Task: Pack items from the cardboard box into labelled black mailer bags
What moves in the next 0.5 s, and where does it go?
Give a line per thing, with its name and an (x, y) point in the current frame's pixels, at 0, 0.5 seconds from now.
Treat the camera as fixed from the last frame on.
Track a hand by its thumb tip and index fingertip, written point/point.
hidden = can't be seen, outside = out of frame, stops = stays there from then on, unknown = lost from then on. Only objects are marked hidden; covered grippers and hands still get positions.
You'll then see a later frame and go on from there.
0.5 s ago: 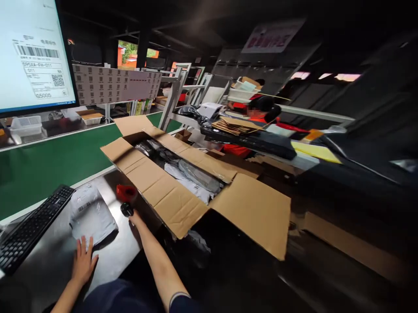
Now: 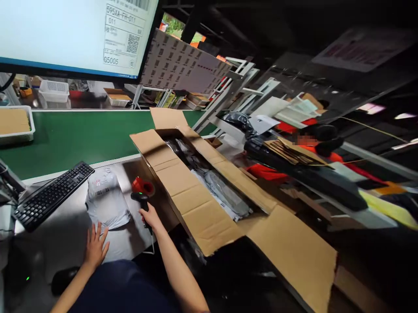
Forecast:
black handheld barcode scanner: (142, 203) (130, 196)
right hand: (139, 211)/(141, 208) (126, 203)/(133, 206)

